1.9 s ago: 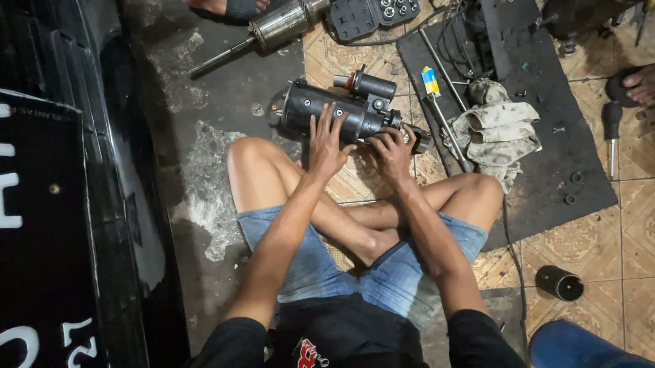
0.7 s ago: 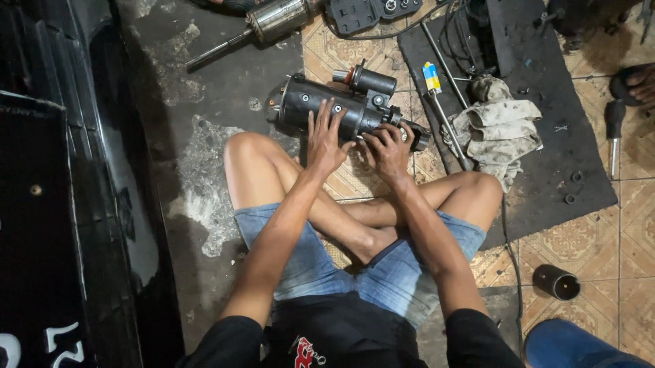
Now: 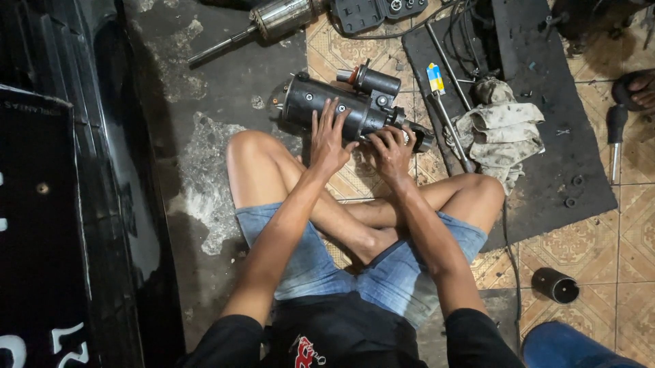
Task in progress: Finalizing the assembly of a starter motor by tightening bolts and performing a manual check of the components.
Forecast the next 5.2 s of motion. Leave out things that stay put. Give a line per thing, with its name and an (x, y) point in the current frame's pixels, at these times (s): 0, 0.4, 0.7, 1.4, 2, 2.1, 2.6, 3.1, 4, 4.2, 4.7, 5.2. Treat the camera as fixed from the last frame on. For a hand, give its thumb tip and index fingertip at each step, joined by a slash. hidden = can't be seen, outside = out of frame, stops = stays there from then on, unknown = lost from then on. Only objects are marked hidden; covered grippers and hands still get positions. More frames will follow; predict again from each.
left hand: (357, 146)/(350, 112) (357, 146)/(351, 111) (358, 142)/(352, 131) (361, 135)/(359, 132) (364, 127)/(361, 132) (364, 127)/(358, 133) (367, 132)/(364, 136) (364, 131)/(362, 137) (363, 129)/(359, 131) stops
right hand: (371, 147)/(368, 136) (371, 144)/(368, 135) (367, 141)/(366, 134) (409, 131)/(409, 121) (404, 132)/(405, 123) (403, 133)/(405, 124) (403, 134)/(406, 126) (403, 134)/(406, 125) (405, 131)/(410, 123) stops

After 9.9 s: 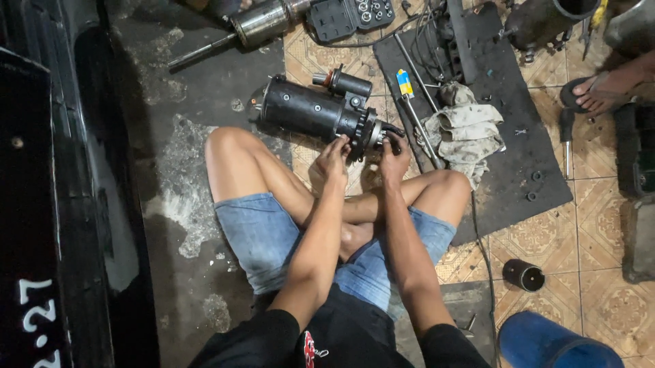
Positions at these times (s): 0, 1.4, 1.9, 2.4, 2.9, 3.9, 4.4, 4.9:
left hand: (346, 135)/(341, 138) (343, 133)/(341, 136) (343, 130)/(342, 134) (346, 128)/(344, 134) (343, 131)/(341, 134) (323, 140)/(335, 146) (326, 154)/(338, 159) (329, 152)/(337, 158)
right hand: (384, 136)/(388, 128) (384, 135)/(389, 128) (384, 132)/(389, 124) (386, 132)/(390, 124) (383, 134)/(388, 127) (339, 148)/(342, 139) (345, 145)/(344, 137) (345, 144)/(344, 137)

